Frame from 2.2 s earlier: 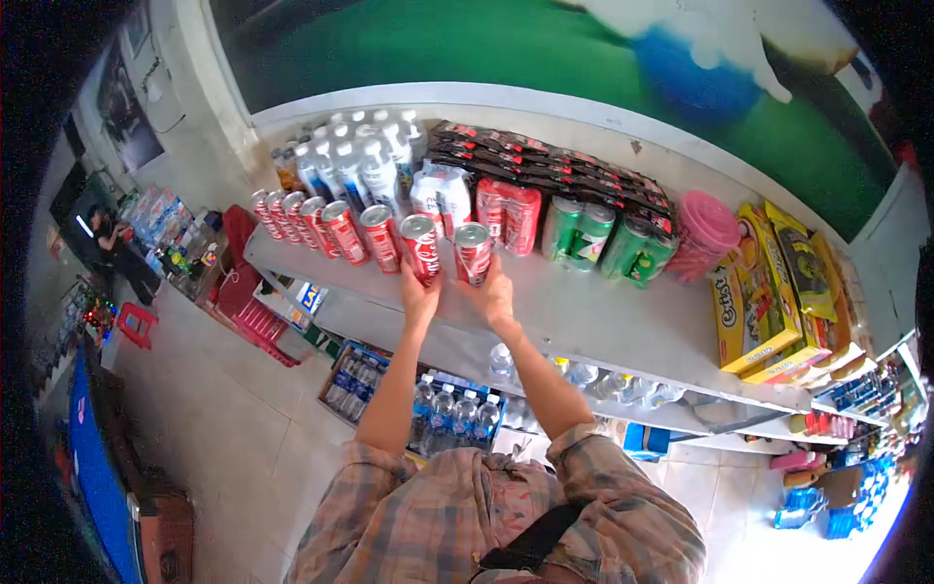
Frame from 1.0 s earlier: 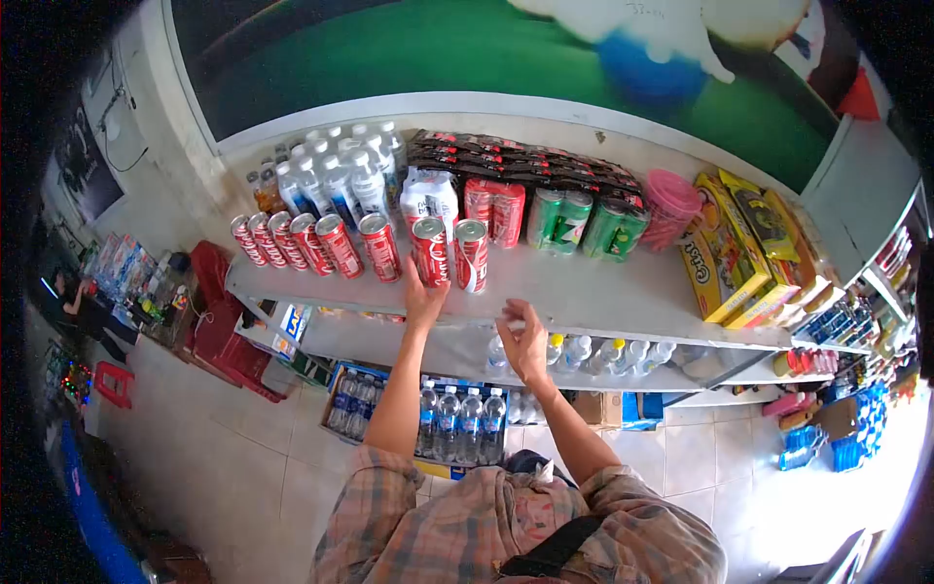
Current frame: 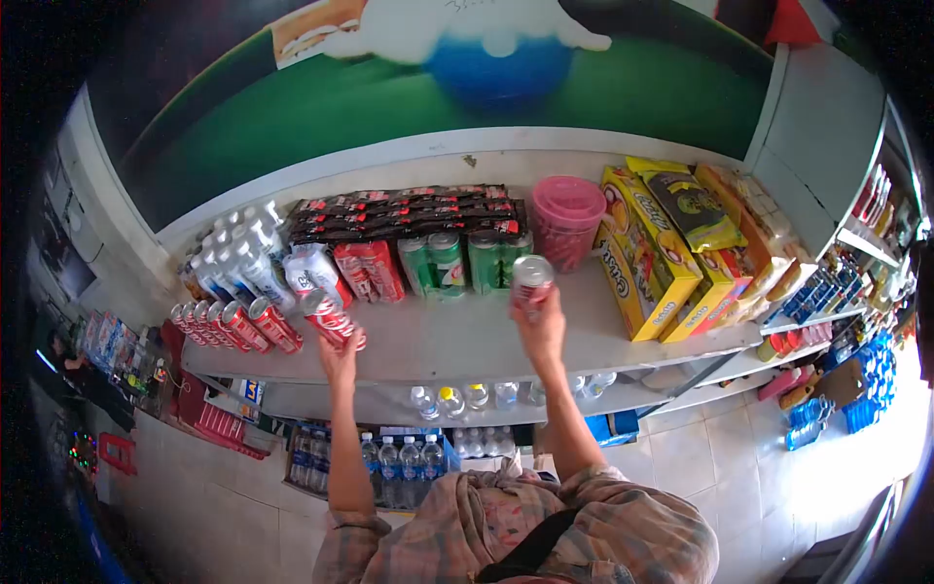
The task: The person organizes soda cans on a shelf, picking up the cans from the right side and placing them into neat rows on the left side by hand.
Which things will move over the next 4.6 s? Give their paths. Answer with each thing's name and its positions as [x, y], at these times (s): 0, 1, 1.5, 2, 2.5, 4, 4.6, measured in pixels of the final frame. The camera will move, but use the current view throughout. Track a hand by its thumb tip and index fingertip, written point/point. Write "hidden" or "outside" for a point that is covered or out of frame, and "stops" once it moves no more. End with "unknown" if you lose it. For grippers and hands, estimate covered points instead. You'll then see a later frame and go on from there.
red Coca-Cola can: [245, 326] [245, 326] [245, 326] [245, 326] [247, 324] [512, 297] [518, 295]
red Coca-Cola can: [276, 326] [276, 326] [276, 326] [276, 326] [274, 325] [612, 298] [613, 301]
red Coca-Cola can: [331, 320] [553, 284] stops
red Coca-Cola can: [531, 288] [600, 272] stops
left hand: [355, 329]/[332, 317] [568, 316]/[539, 283] [537, 323]/[509, 292] [281, 353]/[270, 347] [266, 328]/[245, 327] [533, 327]/[509, 304] [538, 322]/[506, 296]
right hand: [513, 306]/[538, 288] [579, 291]/[616, 270] [593, 279]/[629, 260] [389, 330]/[389, 308] [271, 345]/[281, 300] [592, 316]/[622, 301] [547, 317]/[570, 286]

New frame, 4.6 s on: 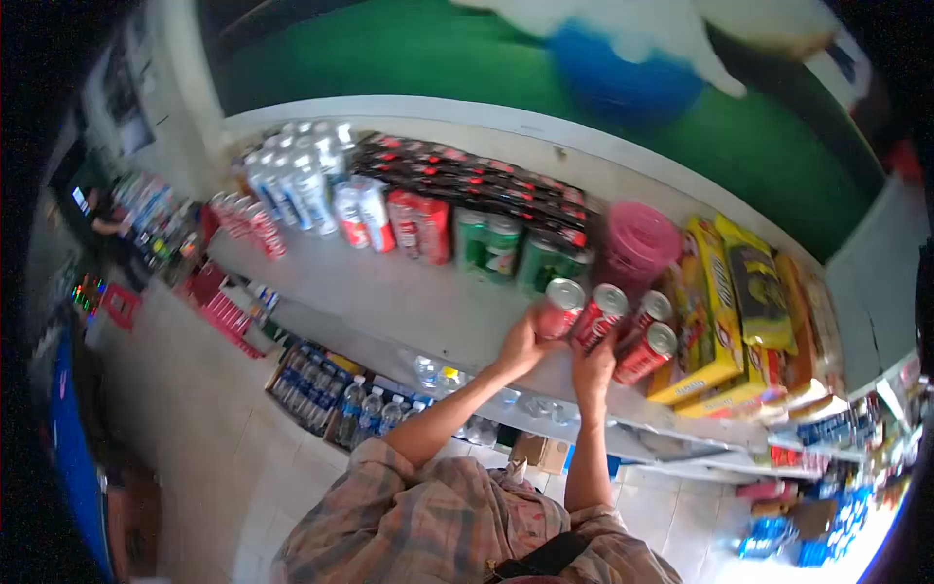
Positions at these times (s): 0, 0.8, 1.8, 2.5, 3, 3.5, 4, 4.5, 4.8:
red Coca-Cola can: [252, 223] [252, 223] [246, 231] [336, 257] [511, 291] [525, 290] stops
red Coca-Cola can: [267, 231] [267, 231] [261, 234] [526, 348] [604, 346] [599, 337] stops
left hand: [566, 344]/[546, 304] [296, 274]/[285, 264] [247, 238]/[236, 211] [332, 267]/[327, 223] [515, 307]/[518, 254] [528, 307]/[523, 253] [441, 289]/[437, 259] [226, 243]/[207, 232] [239, 228]/[226, 210]
right hand: [577, 342]/[613, 321] [552, 336]/[556, 333] [240, 244]/[267, 218] [500, 343]/[552, 343] [585, 342]/[630, 345] [578, 336]/[624, 334] [558, 363]/[601, 370] [287, 320]/[294, 311] [228, 290]/[236, 265]

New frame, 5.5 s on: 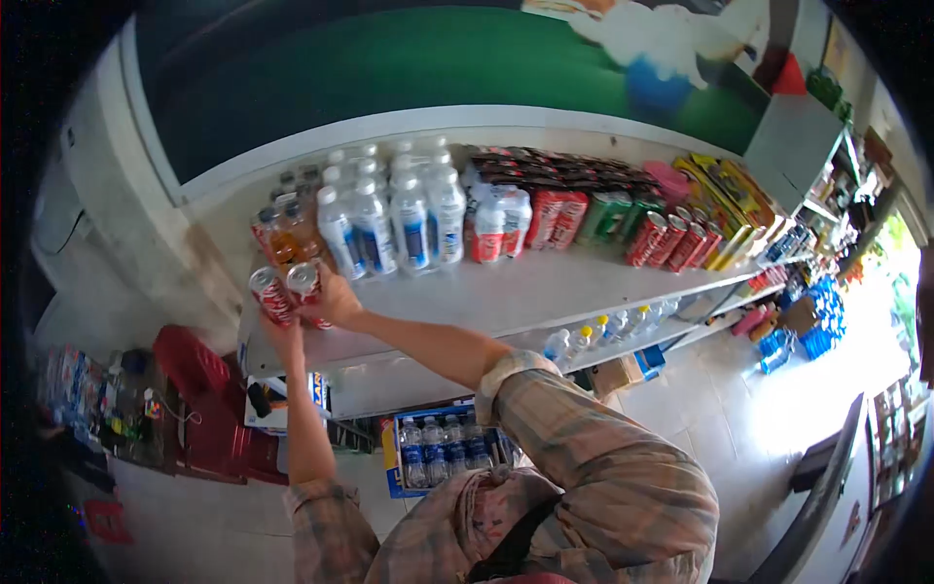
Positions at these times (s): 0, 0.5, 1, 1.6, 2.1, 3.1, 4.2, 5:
red Coca-Cola can: [271, 296] [274, 302] [555, 257] [589, 246] [596, 252] stops
red Coca-Cola can: [308, 292] [579, 266] [624, 237] stops
red Coca-Cola can: [263, 235] [263, 235] [263, 235] [263, 235] [263, 235] [263, 235] [272, 233] [315, 378]
left hand: [295, 310]/[264, 300] [294, 304]/[269, 301] [571, 283]/[551, 263] [605, 267]/[576, 243] [570, 307]/[549, 286] [360, 395]/[349, 387] [281, 248]/[263, 234] [337, 390]/[302, 364]
right hand: [300, 310]/[320, 257] [571, 273]/[590, 250] [617, 237]/[637, 225] [623, 244]/[640, 225] [603, 293]/[621, 268] [471, 365]/[470, 356] [433, 358]/[447, 335] outside/[597, 582]

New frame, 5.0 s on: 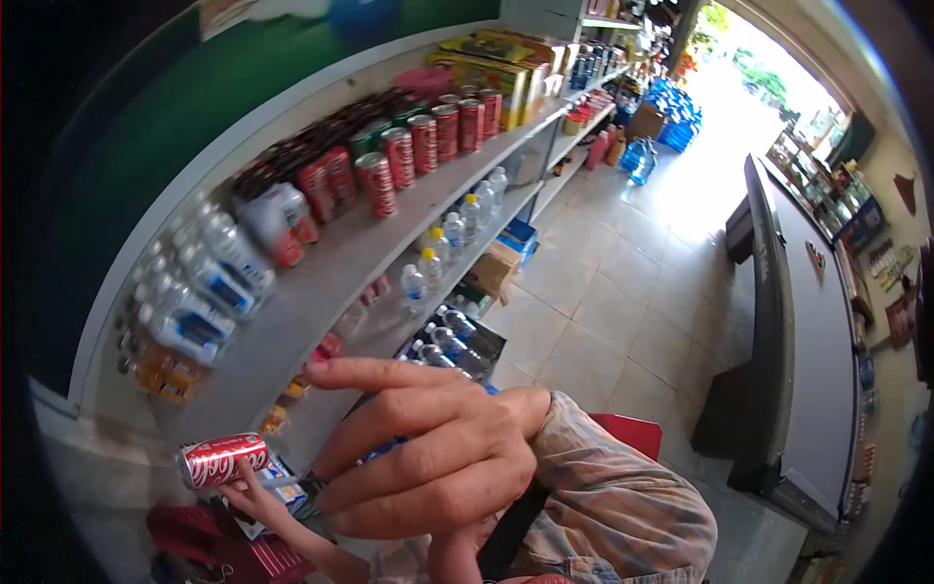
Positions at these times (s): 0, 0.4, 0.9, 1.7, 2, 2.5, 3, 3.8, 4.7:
red Coca-Cola can: [376, 185] [376, 185] [376, 185] [374, 185] [372, 187] [273, 305] [210, 365] [203, 376] [203, 376]
red Coca-Cola can: [223, 460] [277, 399] [294, 365] [349, 288] [316, 330] [197, 412] [182, 404] stops
left hand: [240, 457]/[212, 456] [290, 407]/[251, 402] [312, 378]/[275, 375] [374, 294]/[332, 308] [344, 329]/[304, 345] [213, 404]/[189, 416] [202, 397]/[177, 411] [201, 411]/[186, 440] [416, 165]/[381, 161]
right hand: outside/[349, 526] [679, 489]/[588, 386] [658, 369]/[559, 286] [381, 211]/[380, 179] [374, 213]/[377, 187] [285, 335]/[274, 300] [228, 395]/[218, 358] [365, 222]/[364, 214] [416, 170]/[430, 148]

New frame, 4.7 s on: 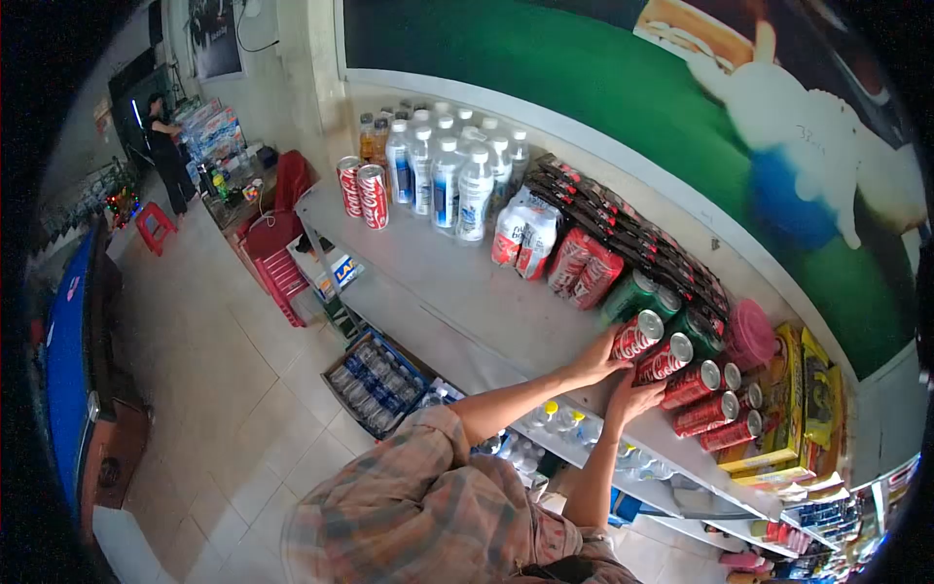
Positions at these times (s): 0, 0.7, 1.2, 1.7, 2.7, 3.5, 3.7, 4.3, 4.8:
red Coca-Cola can: [635, 336] [405, 212] stops
red Coca-Cola can: [663, 361] [511, 281] [437, 225] stops
red Coca-Cola can: [706, 415] [706, 415] [706, 415] [706, 415] [709, 413] [613, 345] [557, 298] [514, 272] [511, 271]
red Coca-Cola can: [690, 384] [690, 384] [690, 384] [690, 384] [692, 383] [477, 248] [468, 245] stops
left hand: [631, 366]/[625, 322] [419, 236]/[401, 210] [412, 232]/[393, 201] [413, 235]/[394, 210] [681, 413]/[683, 366] [489, 275]/[462, 244] [484, 272]/[453, 238] stops
right hand: [632, 368]/[665, 377] [480, 295]/[512, 283] [419, 249]/[451, 229] [485, 287]/[512, 263] [684, 412]/[716, 424] [585, 351]/[625, 334] [530, 311]/[569, 289] [492, 290]/[528, 275] [514, 308]/[552, 284]

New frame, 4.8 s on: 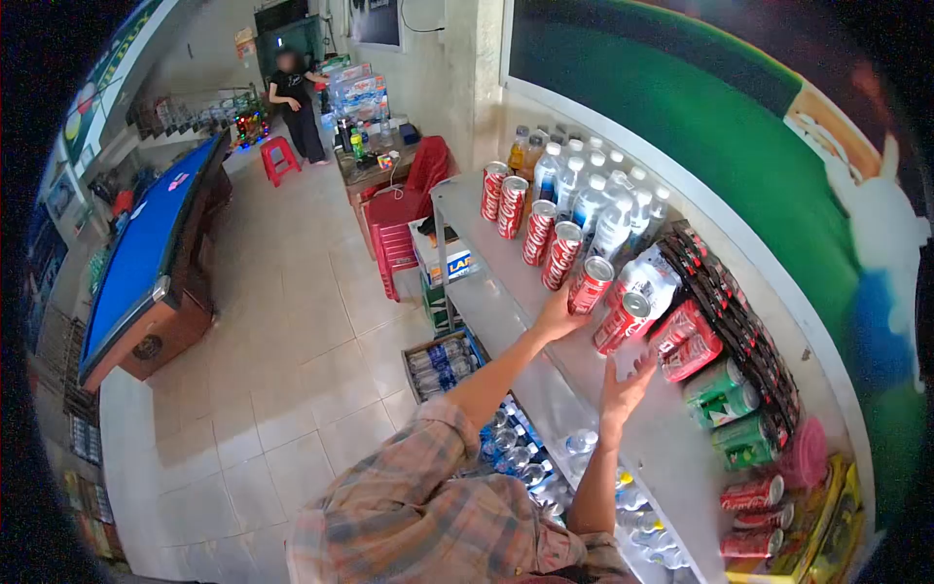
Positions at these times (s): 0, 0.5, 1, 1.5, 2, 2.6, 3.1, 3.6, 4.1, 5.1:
red Coca-Cola can: [750, 543] [750, 543] [750, 543] [755, 543] [753, 540] [734, 488] [687, 396] [681, 390] [681, 394] [706, 446]
red Coca-Cola can: [752, 493] [752, 493] [752, 493] [757, 494] [759, 491] [672, 380] [655, 361] stops
red Coca-Cola can: [763, 517] [763, 517] [763, 517] [763, 517] [763, 517] [763, 517] [763, 517] [763, 517] [775, 517] [761, 467]
left hand: [591, 319]/[580, 276] [591, 313]/[587, 289] [616, 426]/[616, 401] [742, 512]/[755, 469] [744, 513]/[757, 471] [670, 410]/[661, 375] [655, 388]/[648, 350] [635, 397]/[624, 360] [668, 435]/[663, 403] [698, 476]/[697, 446]
right hand: [613, 358]/[655, 347] [648, 461]/[682, 460] [734, 560]/[751, 576] [738, 549]/[766, 555] [730, 539]/[756, 548] [703, 488]/[729, 484] [657, 408]/[692, 400] [653, 413]/[692, 400] [775, 514]/[800, 530] [748, 477]/[766, 476]

